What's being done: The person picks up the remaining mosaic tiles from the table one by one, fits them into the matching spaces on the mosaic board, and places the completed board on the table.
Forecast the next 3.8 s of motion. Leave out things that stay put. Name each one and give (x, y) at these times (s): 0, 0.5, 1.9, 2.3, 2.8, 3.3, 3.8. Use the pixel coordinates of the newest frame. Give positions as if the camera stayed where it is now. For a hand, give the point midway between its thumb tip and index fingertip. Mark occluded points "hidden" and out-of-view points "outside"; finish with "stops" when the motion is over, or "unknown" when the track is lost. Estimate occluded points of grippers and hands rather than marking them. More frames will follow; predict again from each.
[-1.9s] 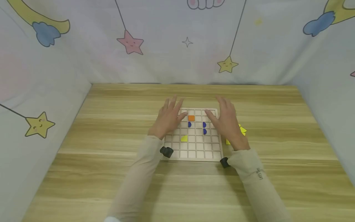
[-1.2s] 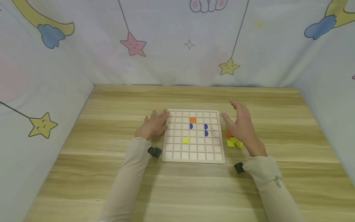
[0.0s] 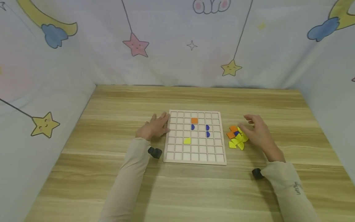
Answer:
yellow quarter-circle tile: (240, 129) (240, 128) (240, 126) (230, 124) (219, 127) (209, 133) (197, 141)
right hand: (237, 120) (237, 126) (237, 128) (228, 127) (217, 128) (207, 135) (196, 142)

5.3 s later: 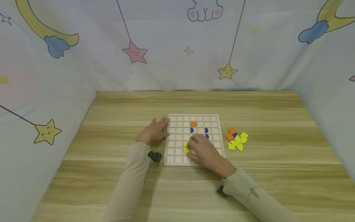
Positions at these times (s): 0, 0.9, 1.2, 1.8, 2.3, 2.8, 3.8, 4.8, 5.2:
yellow quarter-circle tile: (231, 147) (231, 147) (231, 147) (231, 147) (230, 146) (228, 145) (200, 142) (193, 144) (193, 145)
right hand: (185, 151) (189, 149) (200, 146) (224, 146) (225, 147) (223, 145) (197, 142) (190, 144) (190, 144)

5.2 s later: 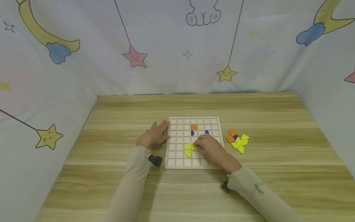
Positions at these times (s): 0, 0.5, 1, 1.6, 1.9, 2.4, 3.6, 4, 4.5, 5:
yellow quarter-circle tile: (244, 142) (244, 142) (244, 142) (244, 142) (244, 143) (242, 143) (240, 143) (239, 142) (239, 141) (235, 134)
right hand: (191, 146) (192, 146) (215, 140) (238, 135) (241, 139) (241, 138) (240, 138) (239, 139) (239, 137) (231, 135)

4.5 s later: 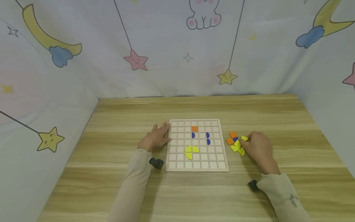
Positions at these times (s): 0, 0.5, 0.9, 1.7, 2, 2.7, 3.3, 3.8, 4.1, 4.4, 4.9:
yellow quarter-circle tile: (240, 143) (236, 137) (221, 142) (200, 155) (197, 156) stops
right hand: (240, 140) (232, 137) (217, 142) (196, 156) (195, 157) (196, 155) (196, 155) (212, 144) (228, 139) (234, 139) (233, 141)

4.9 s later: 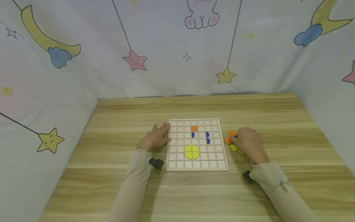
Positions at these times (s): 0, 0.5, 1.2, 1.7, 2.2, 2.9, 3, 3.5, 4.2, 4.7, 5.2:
blue half-circle tile: (236, 136) (236, 137) (235, 137) (224, 132) (207, 133) (195, 140) stops
right hand: (232, 140) (231, 139) (232, 136) (221, 131) (205, 133) (193, 139) (193, 140) (194, 142) (194, 141) (193, 141) (206, 140)

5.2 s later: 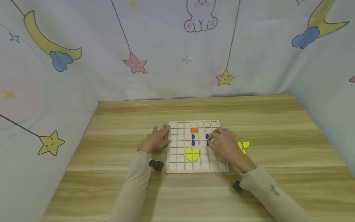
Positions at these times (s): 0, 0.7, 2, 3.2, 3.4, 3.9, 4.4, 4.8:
yellow quarter-circle tile: (234, 148) (233, 147) (225, 142) (203, 150) stops
right hand: (206, 141) (228, 147) (221, 142) (200, 149) (201, 149) (203, 147) (214, 142) (231, 143)

